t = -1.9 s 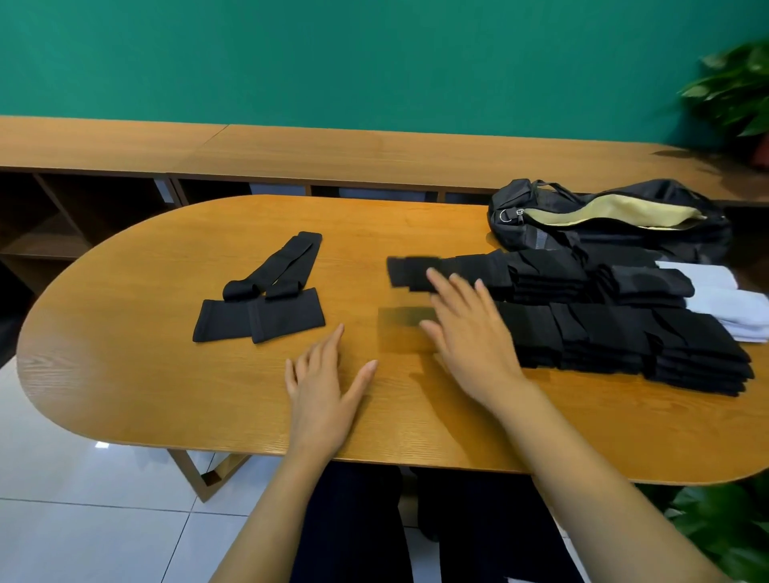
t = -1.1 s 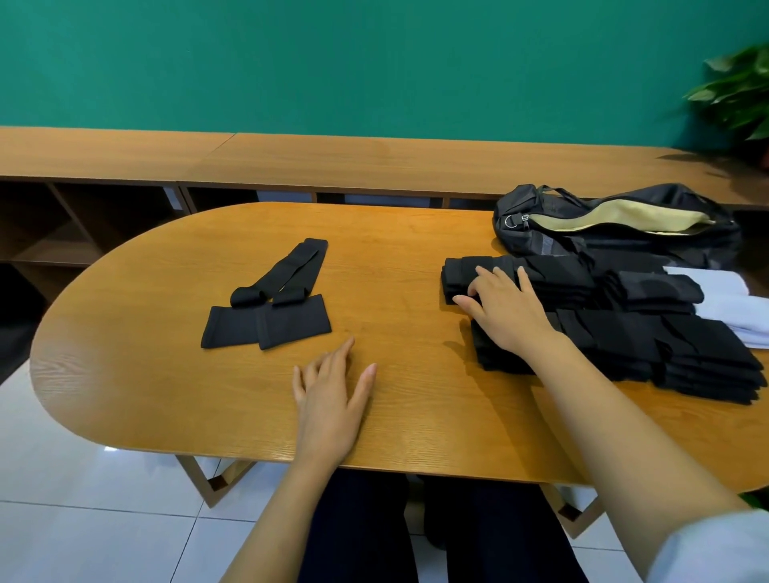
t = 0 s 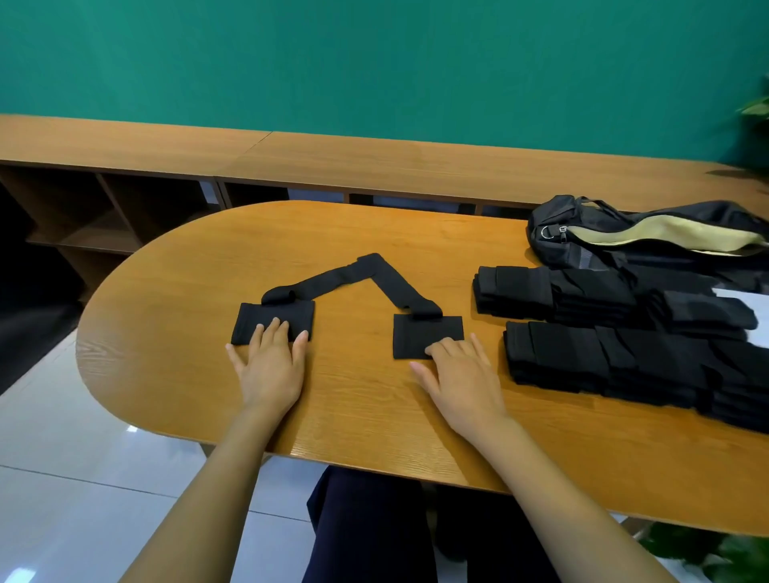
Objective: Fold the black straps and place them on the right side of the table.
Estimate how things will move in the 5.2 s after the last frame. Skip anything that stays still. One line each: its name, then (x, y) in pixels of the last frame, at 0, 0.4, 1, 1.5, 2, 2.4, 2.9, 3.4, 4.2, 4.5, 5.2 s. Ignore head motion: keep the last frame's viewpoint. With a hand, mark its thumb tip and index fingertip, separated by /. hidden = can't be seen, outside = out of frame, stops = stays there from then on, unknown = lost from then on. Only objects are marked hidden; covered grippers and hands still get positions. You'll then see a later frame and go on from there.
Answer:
black wrist wrap strap: (425, 329) (417, 354) (414, 345) (416, 347) (435, 366) (426, 370) (430, 382) (427, 382) (430, 365) (431, 374) (432, 375)
left hand: (299, 332)/(283, 320) (318, 331)/(314, 321) (355, 296)/(341, 278) (399, 339)/(387, 314) (421, 393)/(419, 372) (410, 381)/(406, 378) (435, 403)/(417, 371) (419, 386)/(406, 382) (403, 379)/(386, 346) (403, 380)/(384, 345) (427, 405)/(412, 365)
right hand: (412, 358)/(424, 349) (425, 358)/(424, 346) (388, 326)/(406, 303) (419, 340)/(419, 311) (452, 386)/(443, 375) (426, 408)/(433, 379) (450, 387)/(443, 380) (445, 392)/(449, 378) (459, 380)/(469, 355) (456, 384)/(467, 356) (462, 379)/(455, 364)

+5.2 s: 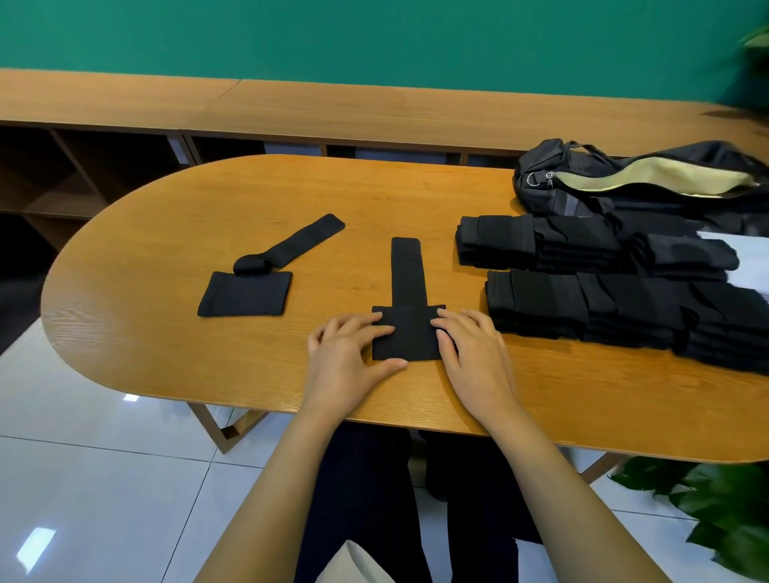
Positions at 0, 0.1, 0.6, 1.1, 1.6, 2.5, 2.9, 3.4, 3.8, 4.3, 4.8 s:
left hand: (405, 355)/(391, 317) (402, 350)/(392, 318) (408, 351)/(396, 331) (394, 343)/(391, 329) (393, 337)/(385, 335) (409, 357)/(393, 311) (400, 340)/(397, 325) (401, 347)/(395, 331) (402, 349)/(394, 329) (394, 336)/(374, 299) (412, 354)/(388, 313)
right hand: (442, 329)/(435, 315) (437, 329)/(432, 314) (424, 340)/(418, 333) (418, 347)/(418, 332) (431, 335)/(430, 328) (439, 329)/(438, 308) (407, 357)/(412, 319) (418, 347)/(422, 323) (423, 346)/(429, 331) (429, 335)/(444, 310) (431, 330)/(431, 319)

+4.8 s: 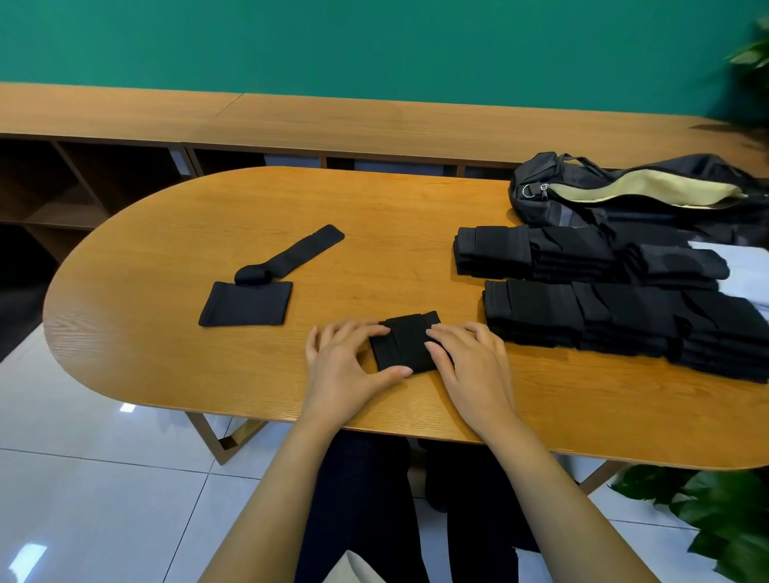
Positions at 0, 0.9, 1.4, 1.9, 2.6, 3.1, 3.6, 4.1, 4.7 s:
black wrist wrap strap: (406, 341) (468, 222) (501, 229) (498, 236) stops
black wrist wrap strap: (248, 296) (248, 296) (248, 296) (246, 294) (402, 320) (406, 330) (407, 351) (408, 349) (408, 339)
left hand: (411, 363)/(388, 323) (370, 326)/(349, 294) (369, 324)/(352, 295) (299, 311)/(274, 293) (411, 353)/(418, 340) (386, 352)/(385, 350) (415, 370)/(391, 350) (399, 357)/(381, 344) (381, 345)/(356, 313)
right hand: (429, 339)/(429, 328) (458, 269)/(472, 248) (479, 262)/(490, 251) (441, 284)/(444, 268) (432, 346)/(425, 317) (422, 362)/(426, 341) (438, 352)/(433, 348) (438, 357)/(444, 346) (438, 352)/(450, 332)

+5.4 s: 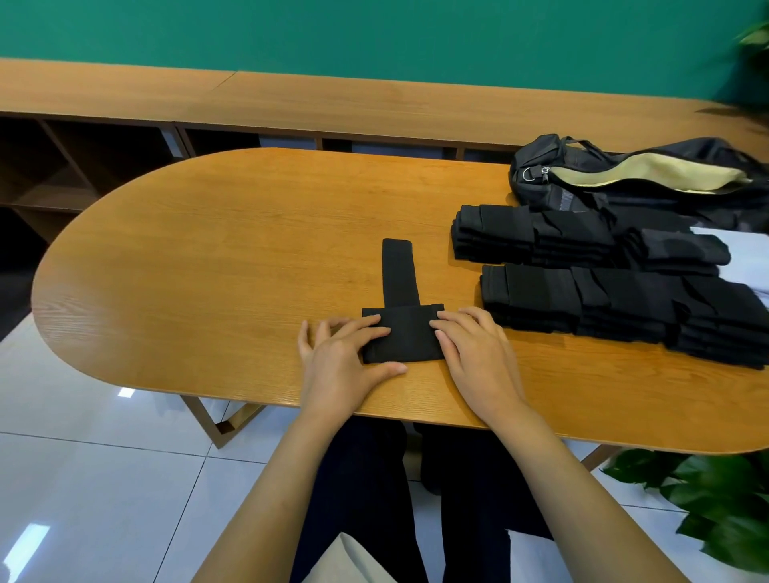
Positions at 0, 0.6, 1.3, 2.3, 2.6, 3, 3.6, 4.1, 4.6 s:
left hand: (405, 360)/(386, 321) (407, 351)/(386, 325) (386, 348)/(384, 333) (378, 331)/(356, 303) (381, 336)/(363, 309) (400, 345)/(377, 309) (395, 343)/(387, 328) (387, 336)/(383, 327) (396, 349)/(383, 323)
right hand: (442, 333)/(436, 320) (430, 338)/(426, 333) (428, 345)/(429, 328) (435, 327)/(455, 293) (428, 329)/(445, 291) (427, 330)/(438, 290) (413, 353)/(418, 312) (418, 355)/(418, 326) (431, 342)/(428, 333)

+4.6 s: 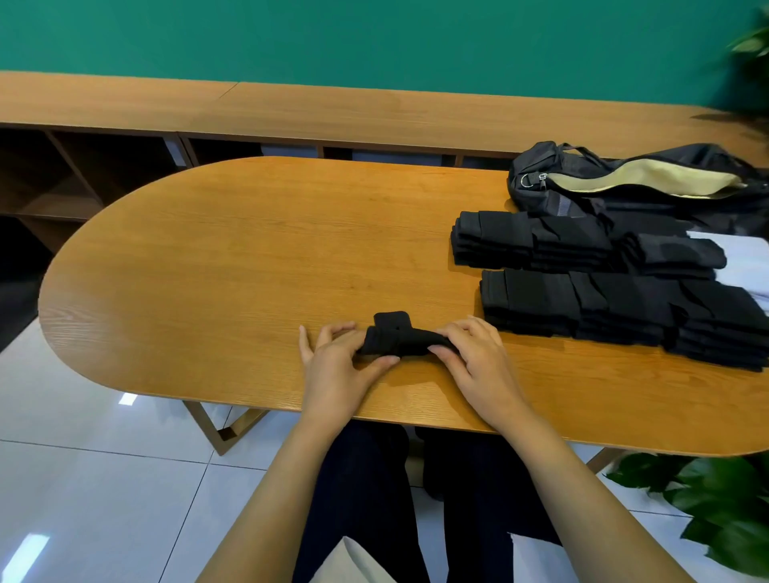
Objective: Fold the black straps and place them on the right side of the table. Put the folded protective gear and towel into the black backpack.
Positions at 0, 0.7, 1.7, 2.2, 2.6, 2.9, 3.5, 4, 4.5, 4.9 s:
black wrist wrap strap: (401, 339) (400, 326) (401, 327) (412, 287) (525, 279) stops
black bag with yellow lining: (639, 187) (639, 187) (639, 187) (639, 187) (639, 187) (639, 187) (639, 187) (646, 183) (613, 213) (616, 176)
left hand: (398, 353)/(384, 328) (384, 336)/(347, 299) (395, 348)/(383, 321) (378, 323)/(348, 290) (373, 326)/(348, 294) (374, 327)/(357, 306) (526, 208)/(519, 197) (586, 171)/(584, 150) (572, 168)/(565, 171) (573, 83)/(561, 90)
right hand: (432, 346)/(429, 337) (432, 341)/(444, 304) (431, 340)/(428, 321) (420, 334)/(426, 308) (530, 320)/(536, 299) (538, 319)/(530, 312) (635, 236)/(625, 212) (686, 179)/(695, 146) (628, 185)/(642, 172) (647, 98)/(668, 100)

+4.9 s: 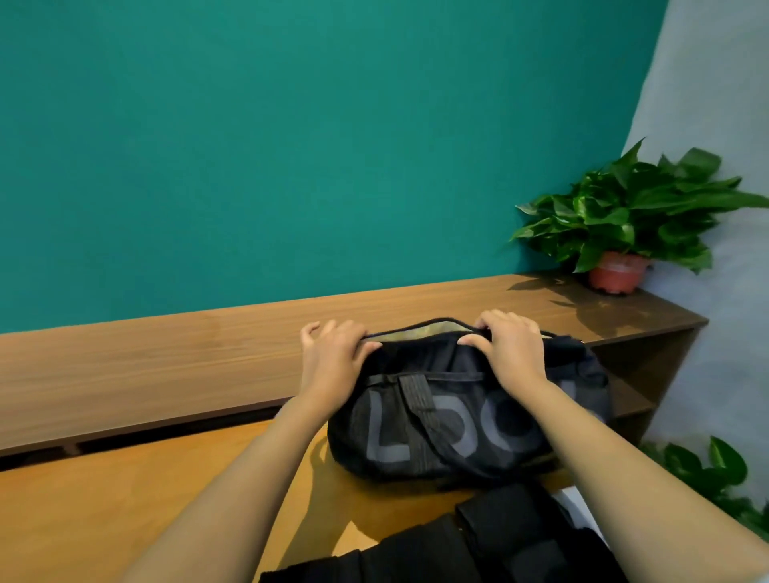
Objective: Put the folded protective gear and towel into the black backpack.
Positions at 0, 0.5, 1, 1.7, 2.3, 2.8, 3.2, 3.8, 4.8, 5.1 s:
black bag with yellow lining: (463, 406) (244, 372) outside outside outside outside outside outside outside outside
left hand: (375, 338)/(365, 345) (42, 285)/(37, 290) unknown
right hand: (458, 337)/(478, 336) (229, 274)/(263, 271) outside outside outside unknown

